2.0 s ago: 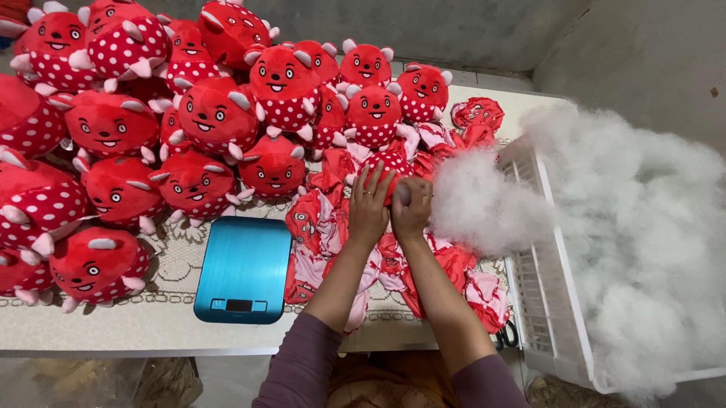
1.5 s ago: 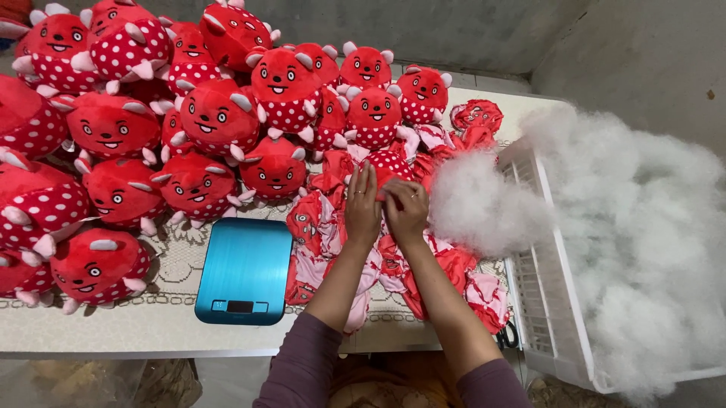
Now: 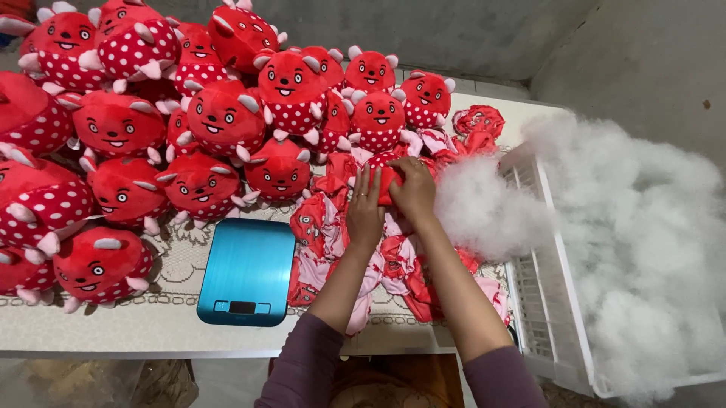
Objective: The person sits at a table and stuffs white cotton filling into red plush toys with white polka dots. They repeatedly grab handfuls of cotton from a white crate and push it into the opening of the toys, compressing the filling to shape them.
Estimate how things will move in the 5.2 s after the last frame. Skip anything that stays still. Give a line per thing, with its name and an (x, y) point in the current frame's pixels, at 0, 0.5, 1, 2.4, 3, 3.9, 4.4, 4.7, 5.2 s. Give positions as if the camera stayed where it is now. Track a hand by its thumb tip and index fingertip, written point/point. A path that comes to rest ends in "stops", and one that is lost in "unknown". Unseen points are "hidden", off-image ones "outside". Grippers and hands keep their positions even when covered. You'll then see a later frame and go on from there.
left hand: (379, 195)/(380, 170) (378, 201)/(378, 173) (374, 202)/(380, 173) (367, 198)/(365, 167) (369, 203)/(375, 176) (377, 193)/(383, 176) (382, 195)/(396, 178) (374, 197)/(387, 184) (374, 197)/(384, 180)
right hand: (395, 181)/(388, 167) (393, 191)/(387, 150) (395, 185)/(376, 152) (387, 213)/(391, 166) (383, 204)/(385, 172) (393, 193)/(388, 174) (385, 203)/(389, 204) (396, 200)/(395, 186) (392, 202)/(390, 189)

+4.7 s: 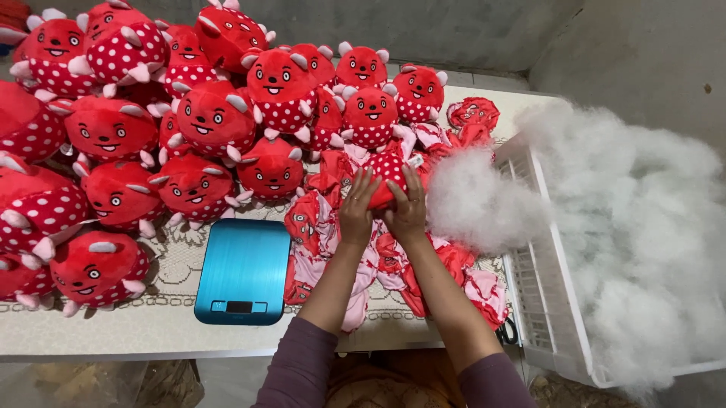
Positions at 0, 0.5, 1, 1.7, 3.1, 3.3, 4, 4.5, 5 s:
left hand: (368, 193)/(381, 179) (368, 193)/(377, 175) (373, 192)/(386, 174) (377, 192)/(387, 176) (381, 200)/(390, 177) (384, 193)/(385, 175) (373, 191)/(380, 174) stops
right hand: (391, 195)/(388, 181) (387, 197)/(384, 183) (372, 207)/(384, 187) (394, 193)/(388, 182) (382, 191)/(398, 177) (372, 200)/(389, 179) (385, 195)/(379, 183) (379, 218)/(379, 185) (367, 209)/(378, 186)

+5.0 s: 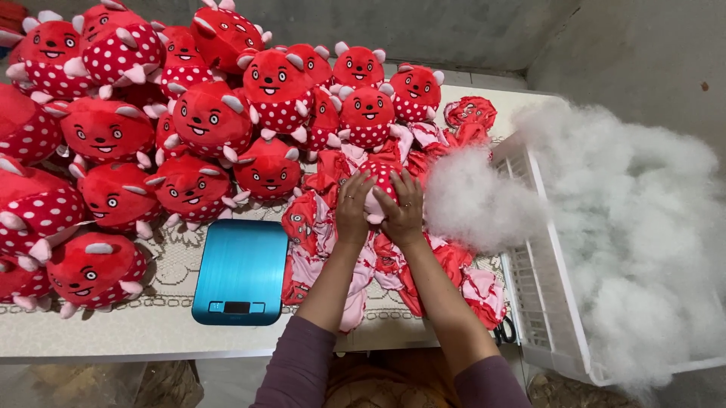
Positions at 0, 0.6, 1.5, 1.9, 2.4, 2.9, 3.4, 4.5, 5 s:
left hand: (369, 191)/(376, 178) (375, 193)/(374, 176) (382, 199)/(381, 174) (363, 198)/(366, 175) (379, 195)/(374, 176) (372, 191)/(375, 179) stops
right hand: (365, 209)/(376, 186) (377, 199)/(373, 189) (385, 195)/(380, 184) (368, 204)/(377, 182) (383, 197)/(377, 184) (374, 199)/(380, 186) (373, 205)/(379, 188) (383, 196)/(383, 183) (379, 220)/(384, 187)

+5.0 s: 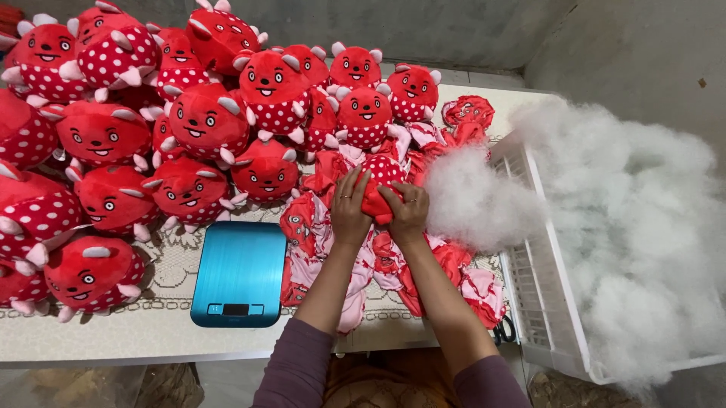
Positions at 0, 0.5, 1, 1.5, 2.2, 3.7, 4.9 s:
large clump of white cotton: (482, 201) (482, 201) (482, 201) (482, 201) (496, 208) (495, 210) (484, 206)
small tuft of white cotton: hidden hidden hidden hidden (435, 173) (431, 187) (405, 178)
left hand: (368, 190)/(369, 172) (362, 197)/(372, 176) (368, 198)/(377, 180) (381, 209)/(383, 174) (412, 188)/(423, 154) (416, 187)/(418, 182) (393, 202)/(383, 168)
right hand: (376, 220)/(381, 187) (377, 201)/(376, 176) (380, 200)/(379, 187) (391, 211)/(382, 184) (444, 184)/(448, 155) (435, 181)/(436, 178) (421, 188)/(410, 169)

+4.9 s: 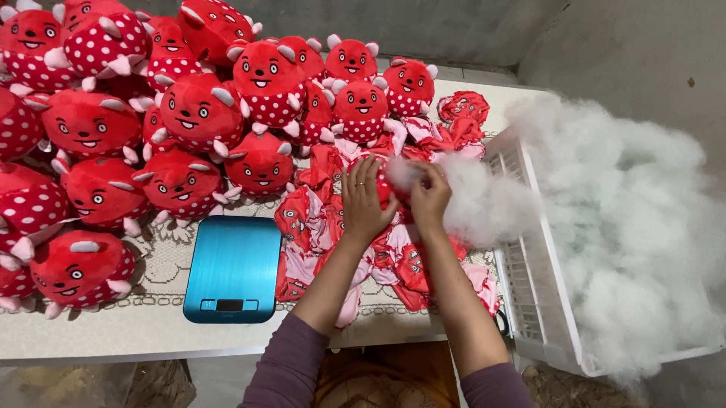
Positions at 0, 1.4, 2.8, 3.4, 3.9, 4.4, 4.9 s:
red polka-dot plush toy: (372, 181) (375, 179) (373, 171) (377, 168) stops
small tuft of white cotton: (403, 173) (380, 197) (376, 180) (379, 176) (384, 171) hidden hidden
left hand: (390, 197)/(380, 163) (369, 187)/(365, 166) (370, 187)/(367, 167) (371, 189)/(368, 156) (371, 184)/(366, 155) (372, 187)/(371, 158) (375, 186)/(373, 161)
right hand: (418, 183)/(408, 165) (379, 200)/(379, 190) (376, 181)/(376, 161) (381, 189)/(384, 178) (383, 174)/(397, 149) (392, 175)/(393, 144) (385, 164)/(393, 147)

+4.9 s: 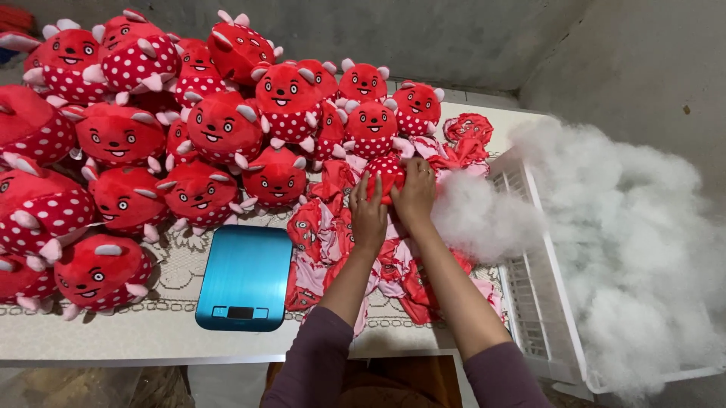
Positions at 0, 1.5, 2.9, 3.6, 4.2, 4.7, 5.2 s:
red polka-dot plush toy: (386, 179) (384, 186) (383, 188) (384, 188) (385, 188) (386, 188) (381, 195)
left hand: (382, 200)/(380, 177) (381, 202)/(377, 175) (387, 201)/(381, 195) (380, 205)/(382, 188) (389, 208)/(389, 185) (387, 203)/(383, 182) (370, 210)/(382, 188)
right hand: (391, 180)/(400, 164) (393, 198)/(395, 160) (390, 203)/(383, 184) (390, 208)/(383, 185) (395, 206)/(389, 177) (387, 196)/(382, 176) (393, 203)/(383, 190)

